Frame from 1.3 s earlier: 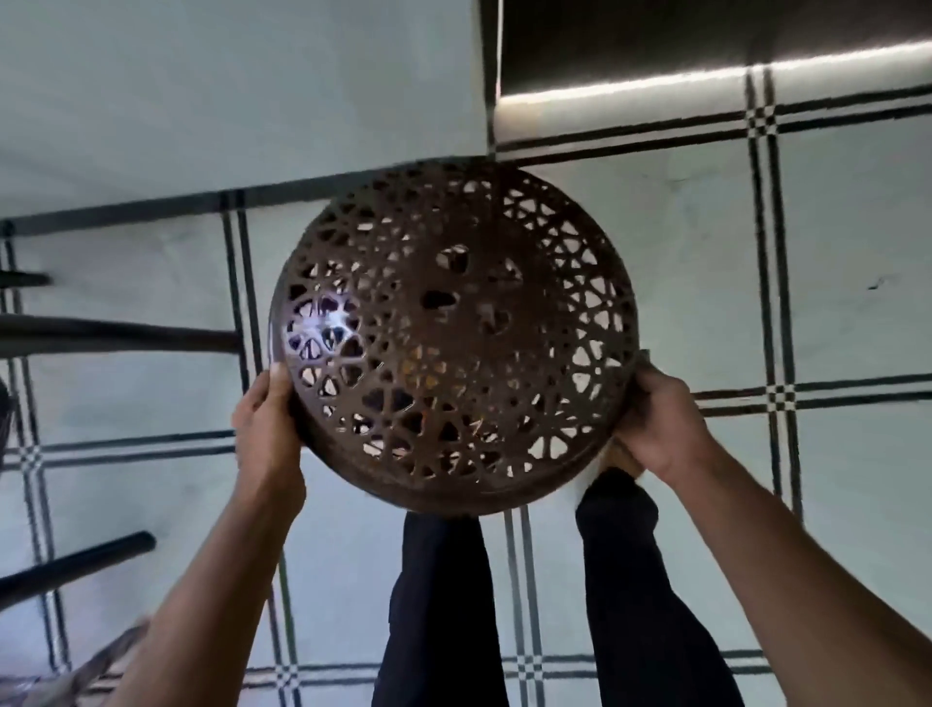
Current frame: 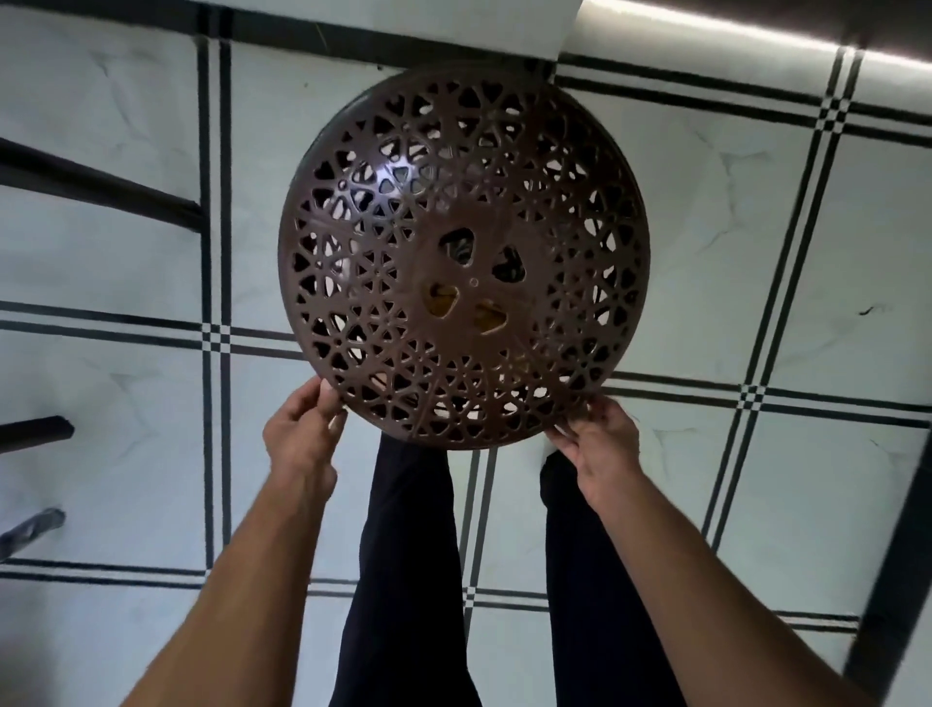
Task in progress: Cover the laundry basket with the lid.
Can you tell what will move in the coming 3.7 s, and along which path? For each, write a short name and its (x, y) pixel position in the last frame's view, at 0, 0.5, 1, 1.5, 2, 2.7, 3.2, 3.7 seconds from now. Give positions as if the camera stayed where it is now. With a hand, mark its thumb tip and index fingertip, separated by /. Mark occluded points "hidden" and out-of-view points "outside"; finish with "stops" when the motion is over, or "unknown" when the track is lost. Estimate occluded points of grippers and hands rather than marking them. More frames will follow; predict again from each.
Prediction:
brown perforated round lid: (465, 258) (464, 271) (467, 273) (464, 268) (467, 258) (464, 250) (503, 123) (520, 96)
brown plastic laundry basket: (465, 270) (465, 270) (465, 270) (465, 270) (465, 270) (464, 262) (500, 155) (514, 132)
left hand: (340, 391)/(331, 381) (289, 133)/(297, 149) (433, 63)/(430, 74) (392, 72)/(386, 87) (287, 265)/(307, 288) (368, 401)/(382, 401) (380, 280)/(385, 272) (399, 258)/(407, 257)
right hand: (565, 417)/(571, 397) (641, 174)/(624, 187) (485, 54)/(486, 60) (486, 58)/(501, 75) (631, 253)/(627, 250) (573, 392)/(568, 378) (604, 288)/(596, 279) (631, 249)/(624, 250)

